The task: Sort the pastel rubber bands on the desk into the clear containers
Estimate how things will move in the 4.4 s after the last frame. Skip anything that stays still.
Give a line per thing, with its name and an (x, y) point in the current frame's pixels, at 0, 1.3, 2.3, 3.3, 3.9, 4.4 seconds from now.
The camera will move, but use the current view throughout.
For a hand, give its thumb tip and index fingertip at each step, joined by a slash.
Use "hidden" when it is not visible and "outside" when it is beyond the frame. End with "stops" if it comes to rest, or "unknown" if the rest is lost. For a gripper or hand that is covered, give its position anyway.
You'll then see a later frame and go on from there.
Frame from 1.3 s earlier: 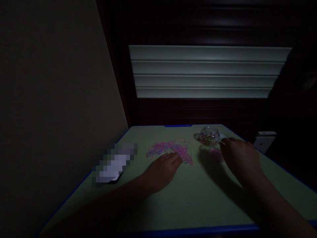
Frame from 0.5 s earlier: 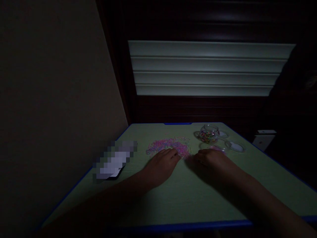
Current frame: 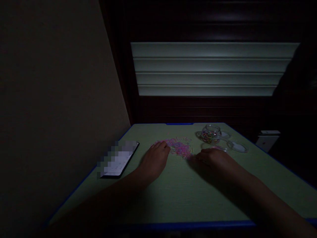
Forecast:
left hand: (167, 152)/(169, 153) (172, 154)/(172, 156) (171, 155)/(173, 157) (172, 156)/(173, 158) (179, 161)/(179, 162) (182, 163)/(181, 165)
right hand: (198, 161)/(200, 167) (196, 163)/(199, 168) (196, 163)/(199, 168) (196, 162)/(199, 167) (196, 162)/(198, 167) (192, 168)/(194, 169)

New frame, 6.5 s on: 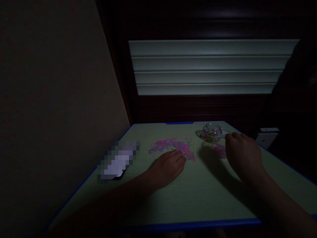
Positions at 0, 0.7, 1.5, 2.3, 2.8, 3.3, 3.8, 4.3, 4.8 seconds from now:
left hand: (184, 164)/(182, 166) (184, 164)/(182, 166) (184, 164)/(182, 167) (173, 156)/(174, 159) (167, 152)/(169, 153) (166, 155)/(169, 156) stops
right hand: (231, 143)/(228, 144) (233, 143)/(230, 145) (217, 146)/(213, 146) (198, 162)/(198, 165) (198, 161)/(197, 165) (197, 162)/(198, 166) stops

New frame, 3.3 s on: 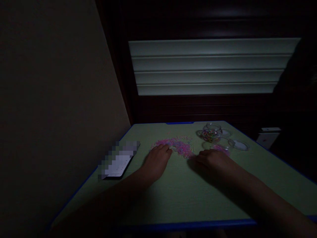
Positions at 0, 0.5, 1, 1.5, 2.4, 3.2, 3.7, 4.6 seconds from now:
left hand: (166, 155)/(170, 156) (166, 156)/(170, 156) (166, 156)/(169, 156) (166, 156)/(169, 156) (172, 155)/(173, 157) (178, 158)/(181, 158) (184, 165)/(187, 163) (185, 167)/(188, 165)
right hand: (197, 162)/(198, 166) (197, 163)/(198, 167) (196, 163)/(198, 167) (196, 164)/(198, 167) (196, 163)/(199, 166) (197, 163)/(199, 166) (198, 161)/(192, 159) (197, 164)/(194, 165)

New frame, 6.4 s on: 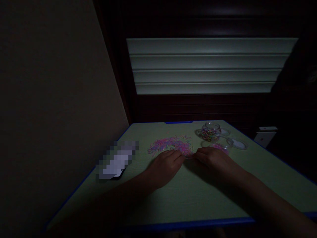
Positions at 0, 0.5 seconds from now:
right hand: (197, 160)/(195, 162) (201, 155)/(201, 159)

